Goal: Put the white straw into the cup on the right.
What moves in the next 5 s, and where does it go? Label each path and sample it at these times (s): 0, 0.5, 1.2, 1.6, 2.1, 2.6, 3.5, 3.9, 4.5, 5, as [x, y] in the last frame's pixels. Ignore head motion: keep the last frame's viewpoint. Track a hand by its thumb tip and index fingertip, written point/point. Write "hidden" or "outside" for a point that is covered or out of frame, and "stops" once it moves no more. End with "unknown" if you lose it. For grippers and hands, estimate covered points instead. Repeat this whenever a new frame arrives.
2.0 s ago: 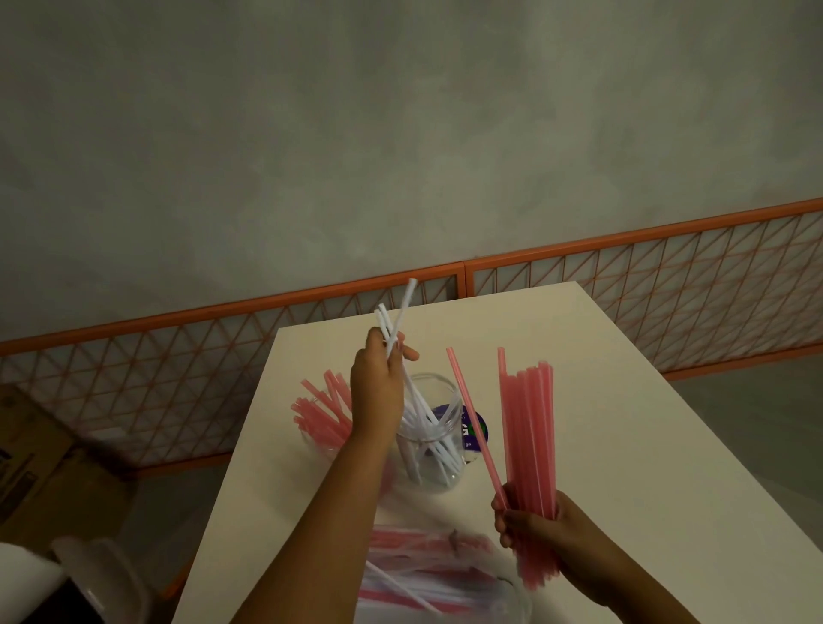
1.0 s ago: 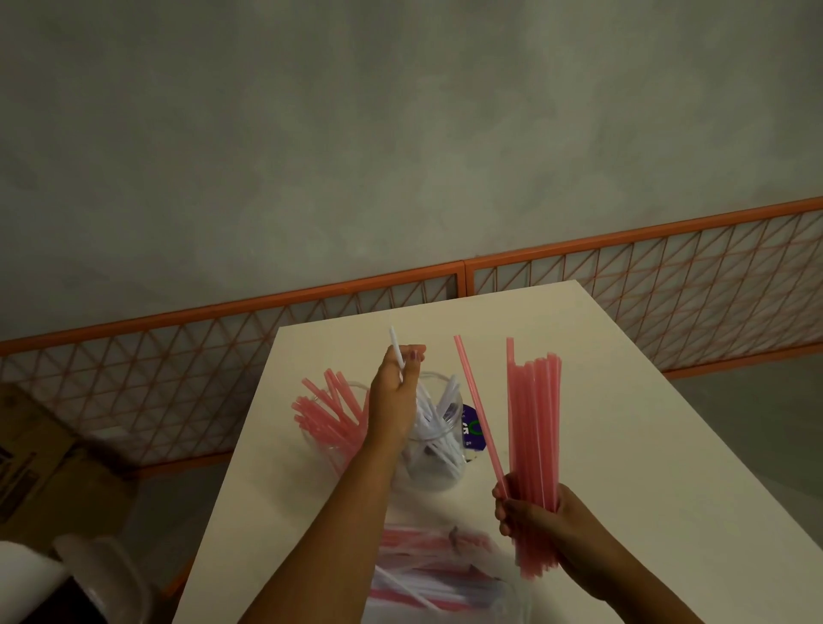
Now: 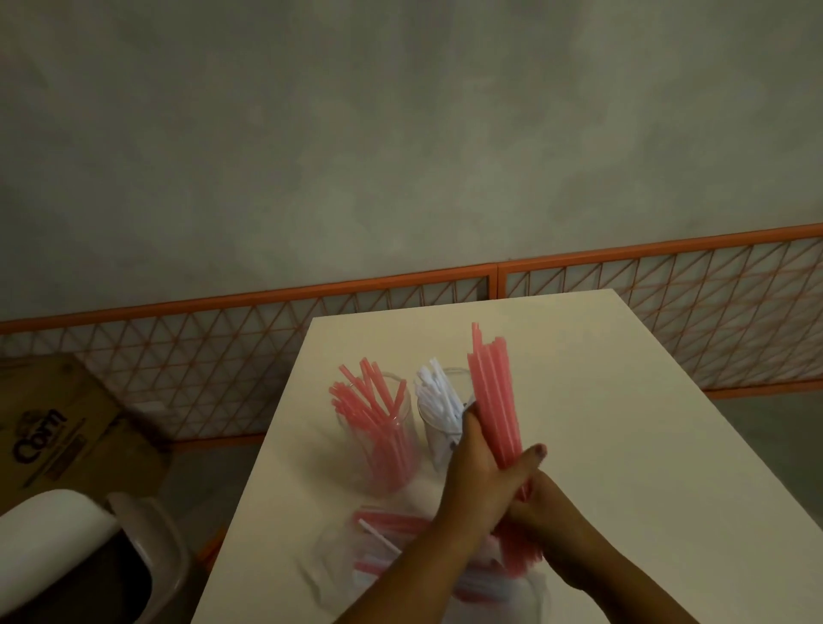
bundle of mostly pink straws: [504, 450] [459, 468] [431, 473] [422, 471] [426, 464] [437, 449] [453, 443] [476, 443] [519, 442] [527, 442]
few pink straws: hidden hidden [398, 464] [377, 460] [381, 450] [304, 363] hidden hidden hidden hidden
white straw: hidden hidden hidden [395, 500] [390, 495] [410, 477] [427, 466] [446, 460] [415, 349] [452, 411]
left hand: [554, 441]/[490, 396] [465, 429]/[475, 416] [417, 431]/[428, 425] [405, 426]/[421, 426] [402, 421]/[416, 421] [315, 329]/[337, 323] [364, 345]/[343, 306] [438, 383]/[442, 366] [391, 306]/[392, 300] [435, 373]/[415, 320]
right hand: [473, 497]/[469, 475] [453, 471]/[439, 468] [403, 495]/[394, 479] [389, 502]/[388, 480] [383, 502]/[387, 476] [400, 483]/[397, 475] [414, 478]/[414, 459] [439, 468]/[431, 454] [483, 470]/[478, 459] [495, 457]/[488, 445]

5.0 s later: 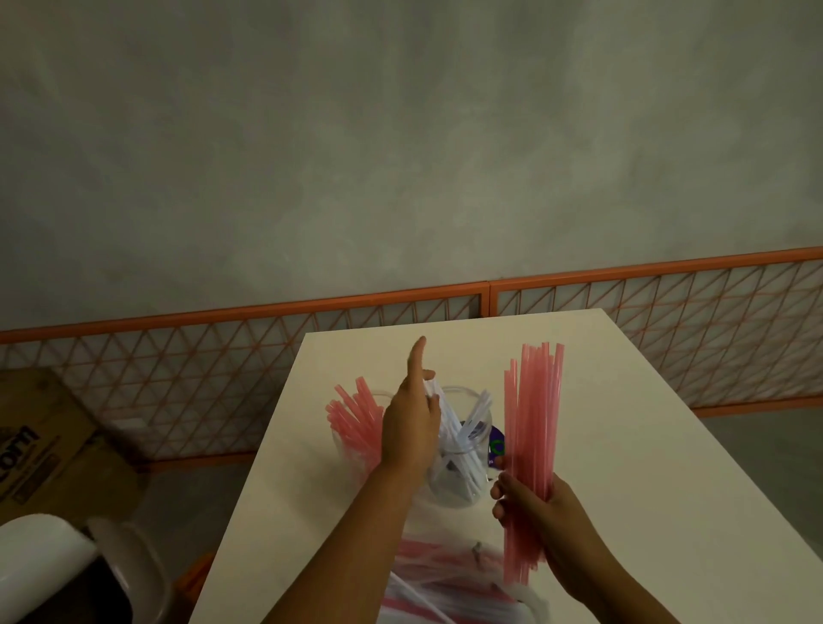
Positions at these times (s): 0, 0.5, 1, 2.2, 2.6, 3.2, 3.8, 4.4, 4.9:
bundle of mostly pink straws: [530, 461] [513, 453] [485, 469] [441, 479] [433, 483] [442, 478] [457, 471] [448, 470] [445, 469]
bunch of pink straws: hidden hidden hidden [422, 471] [404, 470] [345, 409] [347, 395] [365, 451] hidden
small bunch of white straws: hidden hidden [504, 456] [469, 471] [457, 475] [458, 465] [473, 461] [464, 462] [464, 460]
left hand: [436, 391]/[418, 337] [523, 413]/[484, 361] [493, 439]/[511, 428] [449, 448]/[443, 429] [429, 432]/[430, 425] [364, 380]/[381, 382] [366, 362]/[369, 359] [389, 379]/[373, 361] [460, 423]/[458, 423]
right hand: [498, 475]/[491, 463] [477, 483]/[467, 484] [464, 477]/[460, 486] [429, 470]/[423, 476] [413, 491]/[409, 487] [420, 474]/[411, 475] [432, 467]/[421, 463] [424, 472]/[412, 466] [425, 467]/[407, 466]

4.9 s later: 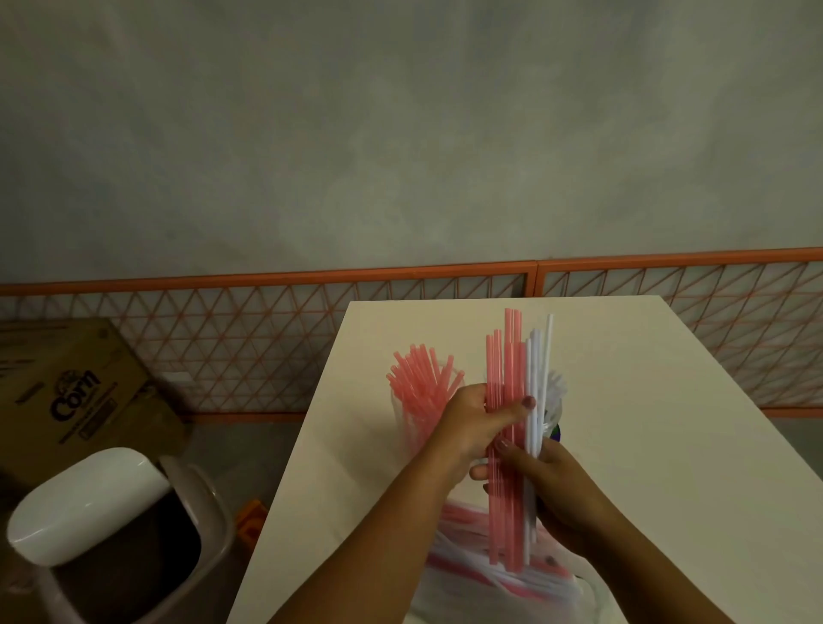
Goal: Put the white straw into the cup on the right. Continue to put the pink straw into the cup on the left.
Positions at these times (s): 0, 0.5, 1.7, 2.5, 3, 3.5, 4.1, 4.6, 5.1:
bundle of mostly pink straws: [514, 441] [506, 441] [392, 309] [421, 370] [429, 389] [438, 399] hidden hidden hidden
small bunch of white straws: [535, 435] [529, 435] [575, 389] [547, 326] [510, 404] hidden hidden hidden hidden
clear plastic bag of straws: [489, 566] [489, 566] [489, 566] [489, 566] [489, 566] [489, 566] [489, 566] [478, 557] [473, 552]
left hand: [535, 397]/[531, 397] [516, 380]/[518, 387] [402, 294]/[399, 279] [418, 328]/[400, 312] [421, 353]/[418, 339] [419, 342]/[413, 308] [462, 402]/[455, 385] outside/[471, 566] outside/[449, 580]
right hand: [496, 438]/[477, 435] [494, 433]/[470, 434] [560, 377]/[527, 382] [532, 315]/[517, 316] [528, 353]/[521, 318] [501, 380]/[487, 365] [489, 433]/[481, 404] [491, 618]/[479, 585] [477, 579]/[482, 504]

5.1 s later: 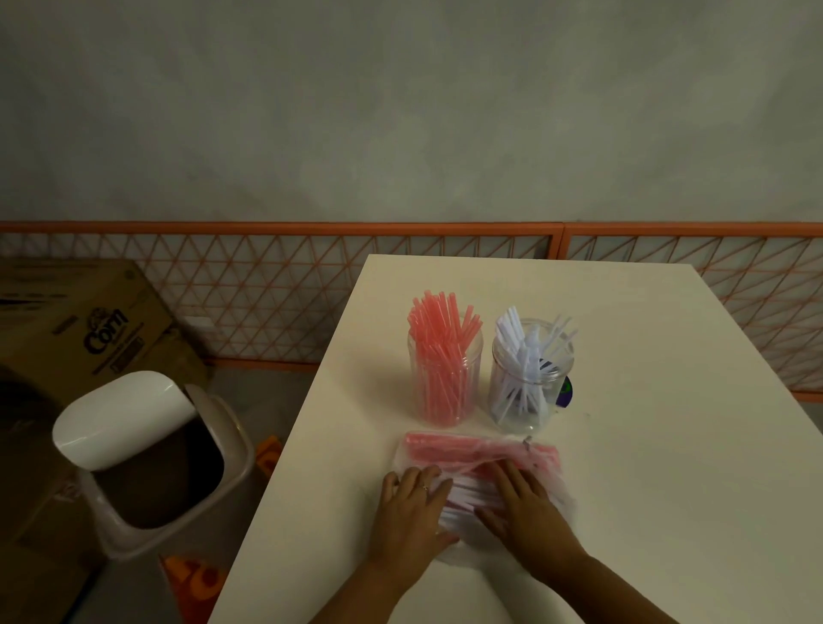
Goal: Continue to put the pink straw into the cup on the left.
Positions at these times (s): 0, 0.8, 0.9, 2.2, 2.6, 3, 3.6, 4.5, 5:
bundle of mixed pink and white straws: [469, 495] [460, 489] [463, 491] [566, 414] [587, 412] [592, 407] [603, 401] [596, 397] [621, 393]
left hand: [464, 582]/[452, 514] [441, 510]/[415, 440] [434, 509]/[413, 443] [552, 392]/[562, 377] [560, 376]/[571, 372] [586, 378]/[588, 377] [614, 377]/[593, 366] [612, 362]/[598, 353] [591, 347]/[607, 360]
right hand: [480, 510]/[488, 449] [497, 513]/[484, 469] [503, 510]/[486, 469] [533, 430]/[523, 403] [555, 423]/[547, 399] [557, 405]/[551, 389] [574, 398]/[572, 374] [570, 391]/[567, 368] [588, 386]/[591, 357]

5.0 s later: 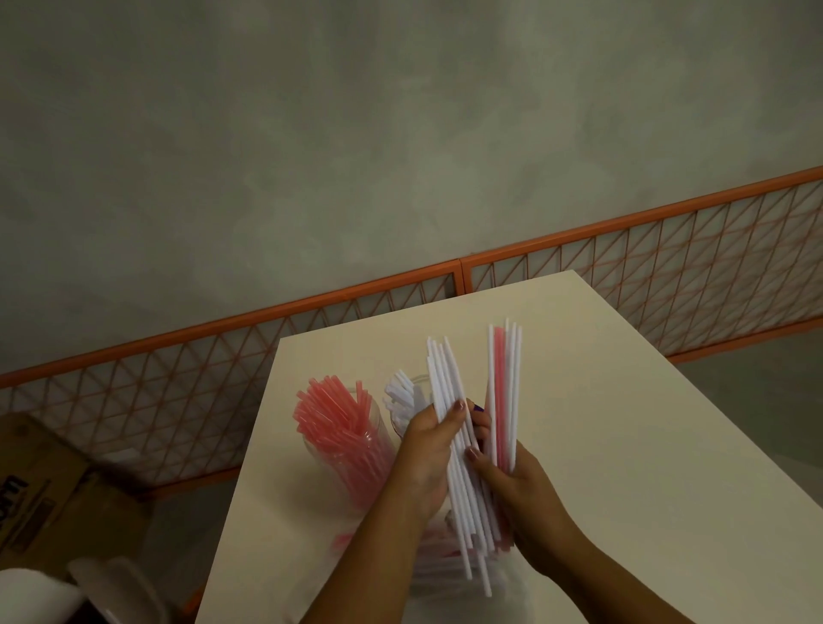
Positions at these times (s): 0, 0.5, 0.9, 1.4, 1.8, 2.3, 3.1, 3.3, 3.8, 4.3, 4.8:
bundle of mixed pink and white straws: [502, 437] [499, 429] [522, 426] [518, 425] [516, 425] [516, 424] [514, 430] [502, 435] [486, 446] [482, 439] [473, 446]
bunch of white straws: [459, 450] [444, 418] [390, 338] [409, 365] [399, 356] [428, 409] [431, 430] [431, 430] hidden hidden hidden
few white straws: hidden hidden hidden hidden hidden hidden hidden hidden [467, 440] [462, 437] [419, 367]
left hand: [465, 399]/[481, 408] [442, 365]/[452, 369] [376, 295]/[387, 299] [401, 321]/[401, 315] [390, 314]/[385, 308] [417, 344]/[405, 332] [463, 371]/[450, 345] [498, 393]/[503, 395] [462, 392]/[448, 362] [461, 395]/[457, 383] [405, 316]/[416, 314]
right hand: [464, 445]/[463, 411] [464, 454]/[467, 436] [490, 438]/[485, 433] [490, 434]/[483, 430] [488, 435]/[481, 431] [487, 436]/[480, 431] [494, 428]/[472, 429] [483, 434]/[463, 450] [466, 451]/[451, 457] [453, 456]/[441, 456] [446, 469]/[433, 467]

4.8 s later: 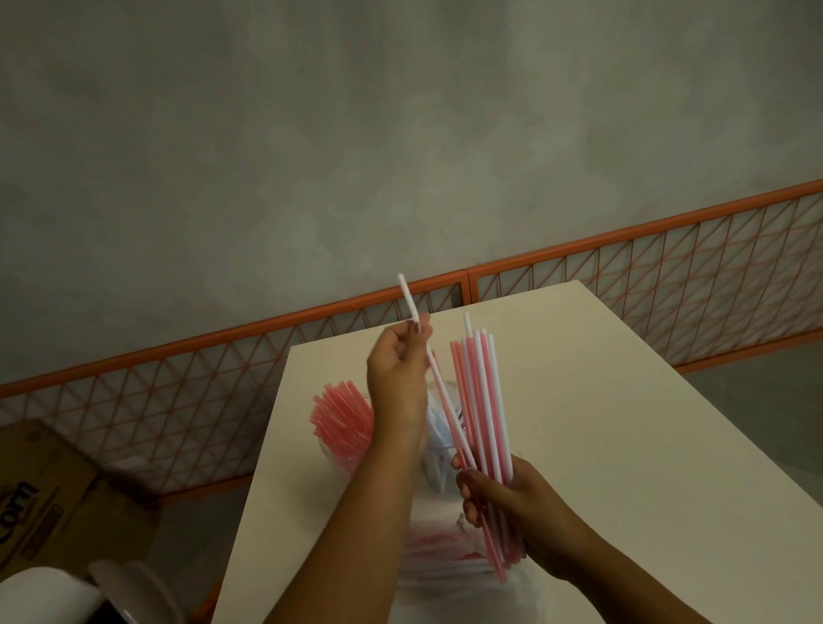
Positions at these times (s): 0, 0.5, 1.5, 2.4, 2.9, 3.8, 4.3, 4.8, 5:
few white straws: [436, 371] [444, 401] [406, 354] [463, 400] [415, 359] [446, 379] [419, 384] [427, 390] [424, 391]
left hand: [422, 322]/[432, 320] [484, 366]/[478, 372] [396, 304]/[414, 311] [485, 360]/[481, 363] [413, 312]/[432, 325] [461, 334]/[461, 340] [466, 339]/[457, 344] [478, 362]/[463, 347] [472, 357]/[460, 337]
right hand: [462, 470]/[449, 468] [468, 458]/[457, 457] [473, 463]/[462, 462] [474, 453]/[467, 455] [481, 455]/[467, 454] [477, 458]/[466, 457] [468, 456]/[448, 474] [464, 457]/[444, 466] [461, 460]/[444, 466]

